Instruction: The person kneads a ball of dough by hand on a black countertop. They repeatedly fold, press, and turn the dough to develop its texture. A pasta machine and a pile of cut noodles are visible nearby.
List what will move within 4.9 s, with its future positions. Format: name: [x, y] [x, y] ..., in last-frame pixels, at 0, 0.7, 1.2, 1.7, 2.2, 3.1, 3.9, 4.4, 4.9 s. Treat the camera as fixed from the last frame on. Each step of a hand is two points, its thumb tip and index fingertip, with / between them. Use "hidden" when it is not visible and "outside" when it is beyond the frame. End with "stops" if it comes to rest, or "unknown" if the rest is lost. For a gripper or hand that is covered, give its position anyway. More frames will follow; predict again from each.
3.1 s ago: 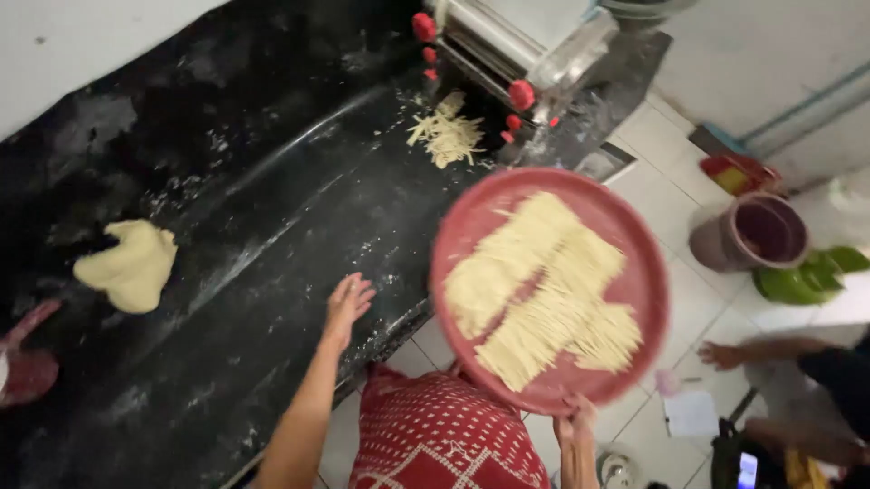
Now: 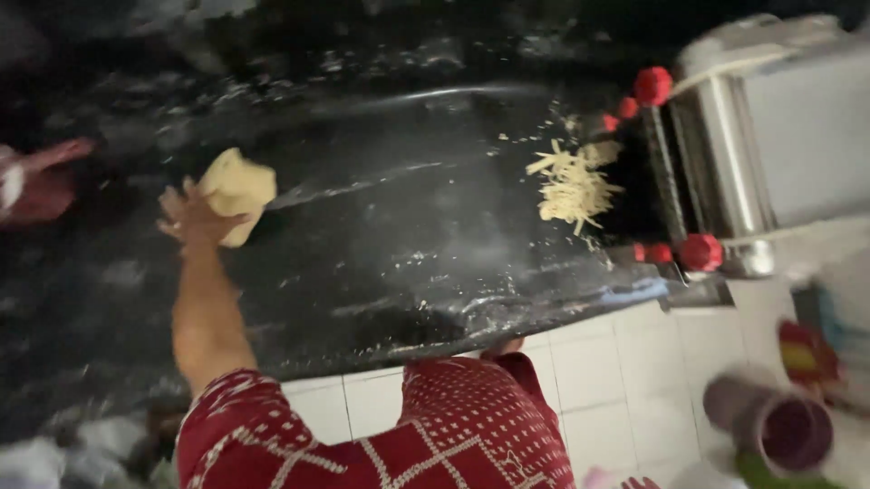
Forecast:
pale yellow dough: [237, 193] [271, 228] [391, 248] [412, 228] [383, 215] [417, 249] [409, 206] [405, 205] [405, 225]
left hand: [247, 217]/[183, 178] [250, 219]/[230, 213] [369, 248]/[346, 229] [427, 259]/[359, 215] [414, 248]/[375, 198] [411, 223]/[372, 233] [406, 182]/[407, 196] [398, 163]/[403, 177] [413, 210]/[392, 210]

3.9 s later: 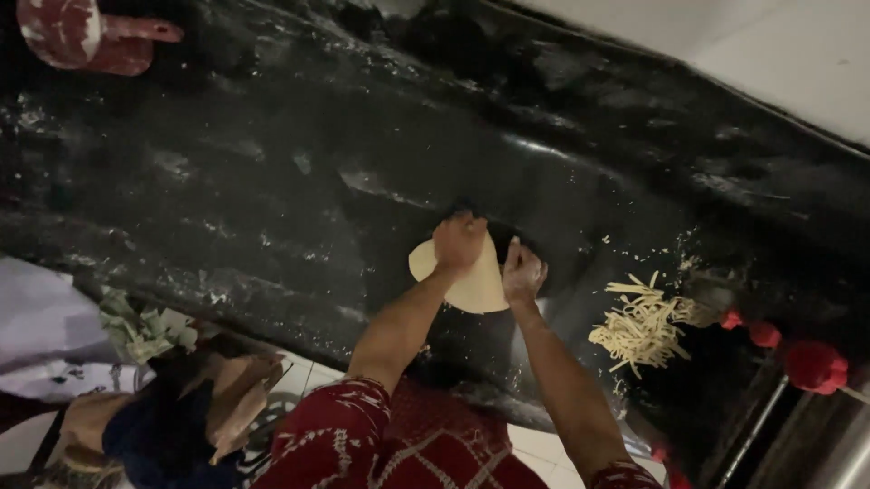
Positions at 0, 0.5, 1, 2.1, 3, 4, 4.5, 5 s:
pale yellow dough: [465, 272] [464, 267] [456, 296] [467, 282] [457, 295] [485, 275] [500, 265] [500, 273]
left hand: [478, 227]/[471, 239] [482, 205]/[479, 218] [465, 285]/[445, 269] [455, 264]/[449, 253] [436, 305]/[420, 277] [466, 247]/[466, 242] [505, 213]/[497, 229] [523, 210]/[516, 201]
right hand: [511, 244]/[508, 265] [478, 267]/[499, 243] [469, 311]/[471, 290] [486, 256]/[493, 255] [523, 289]/[510, 294] [481, 253]/[483, 258] [513, 215]/[516, 224] [498, 249]/[498, 248]

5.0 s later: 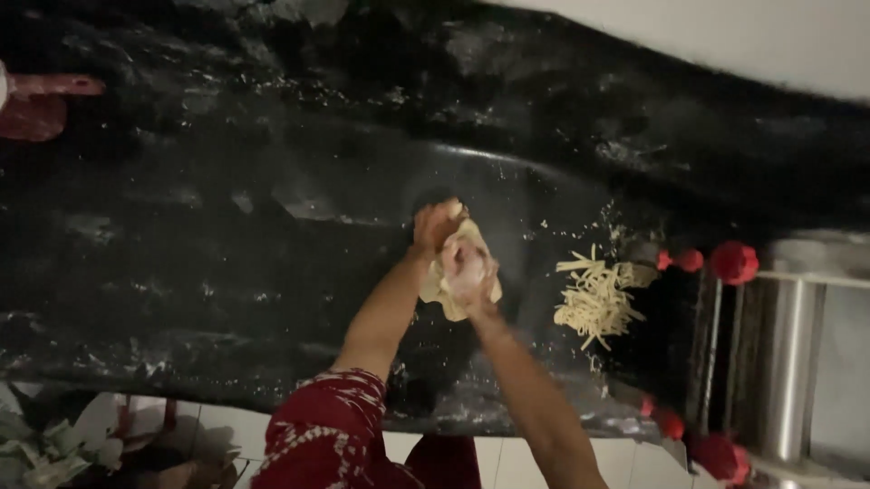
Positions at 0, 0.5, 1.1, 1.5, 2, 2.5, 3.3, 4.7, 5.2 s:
pale yellow dough: [459, 269] [461, 303] [451, 283] [458, 277] [469, 272] [465, 338] [463, 308] [450, 323] [448, 313]
left hand: [467, 206]/[459, 204] [468, 295]/[454, 304] [440, 276]/[434, 276] [454, 238]/[444, 239] [462, 237]/[451, 209] [486, 278]/[456, 288] [442, 305]/[447, 282] [425, 283]/[427, 290] [425, 265]/[422, 279]
right hand: [452, 242]/[452, 243] [457, 316]/[469, 337] [483, 281]/[479, 288] [460, 233]/[471, 229] [477, 227]/[487, 228] [474, 328]/[483, 331] [482, 288]/[472, 283] [463, 290]/[476, 284] [468, 279]/[477, 279]

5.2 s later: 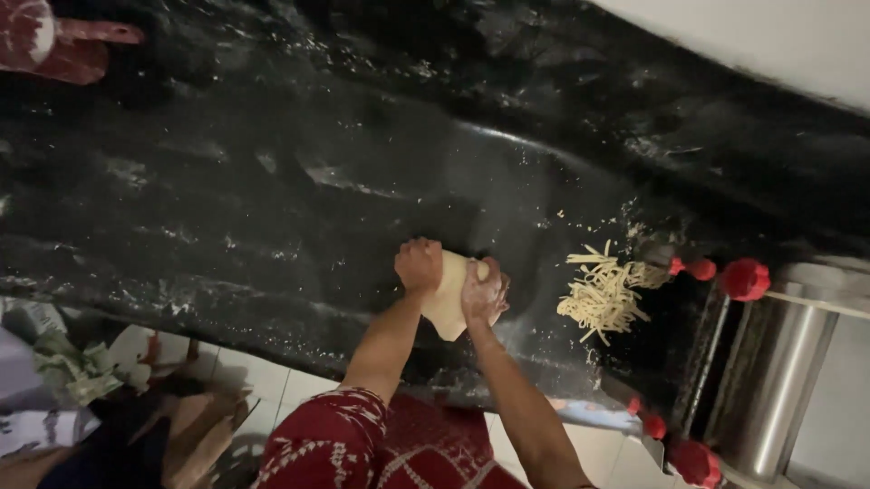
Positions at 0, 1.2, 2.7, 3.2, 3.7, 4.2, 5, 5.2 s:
pale yellow dough: [450, 291] [462, 278] [478, 292] [476, 291] [462, 281] [478, 270] [438, 260] [426, 272]
left hand: [432, 240]/[428, 254] [456, 260]/[458, 260] [436, 267]/[427, 269] [420, 263]/[409, 274] [419, 219]/[415, 217] [455, 235]/[447, 228] [448, 295]/[416, 251] [408, 276]/[393, 252]
right hand: [472, 259]/[482, 260] [471, 266]/[466, 253] [461, 305]/[459, 292] [452, 298]/[449, 292] [438, 274]/[438, 267] [465, 219]/[464, 221] [438, 280]/[463, 238] [438, 301]/[450, 278]

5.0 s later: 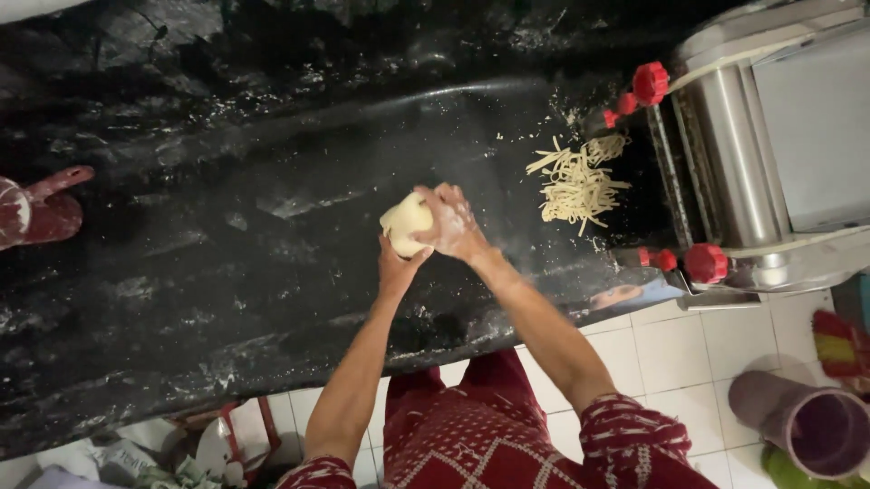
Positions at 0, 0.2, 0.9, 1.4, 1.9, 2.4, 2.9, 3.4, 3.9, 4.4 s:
pale yellow dough: [409, 224] [404, 239] [427, 208] [425, 202] [425, 203] [424, 225] [442, 279] [439, 294] [427, 281] [417, 268]
left hand: [434, 249]/[392, 230] [387, 247]/[372, 240] [415, 227]/[384, 174] [420, 228]/[395, 162] [426, 219]/[394, 161] [423, 251]/[400, 223] [443, 275]/[425, 257] [458, 289]/[443, 268] [417, 265]/[413, 258] [397, 252]/[399, 265]
right hand: [416, 238]/[417, 193] [427, 258]/[425, 232] [478, 242]/[476, 238] [447, 205]/[459, 177] [442, 202]/[456, 192] [449, 237]/[463, 229] [470, 273]/[468, 268] [464, 272]/[479, 256] [426, 253]/[434, 232] [403, 231]/[404, 220]

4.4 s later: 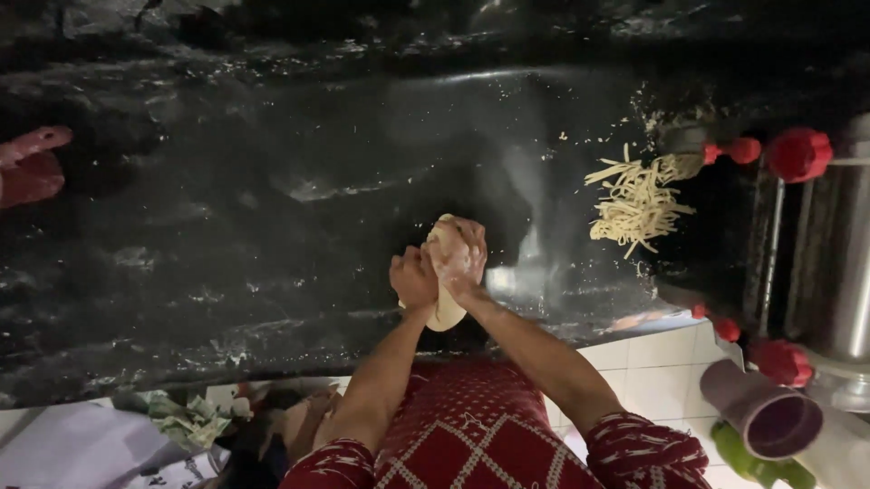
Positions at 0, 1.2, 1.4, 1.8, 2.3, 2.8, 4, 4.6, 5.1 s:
pale yellow dough: [444, 276] [427, 276] [438, 292] [441, 272] [435, 263] [427, 250] [449, 302] [440, 286] [438, 285]
left hand: [422, 249]/[422, 262] [401, 239]/[415, 243] [426, 246]/[424, 248] [428, 248]/[404, 239] [414, 248]/[402, 250] [391, 240]/[399, 233] [423, 276]/[416, 277] [422, 265]/[415, 263] [407, 247]/[412, 248]
right hand: [435, 238]/[438, 226] [415, 295]/[421, 267] [413, 337]/[409, 315] [428, 312]/[420, 315] [456, 252]/[454, 233] [442, 233]/[442, 237] [461, 269]/[463, 263] [440, 262]/[441, 260] [433, 239]/[440, 243]

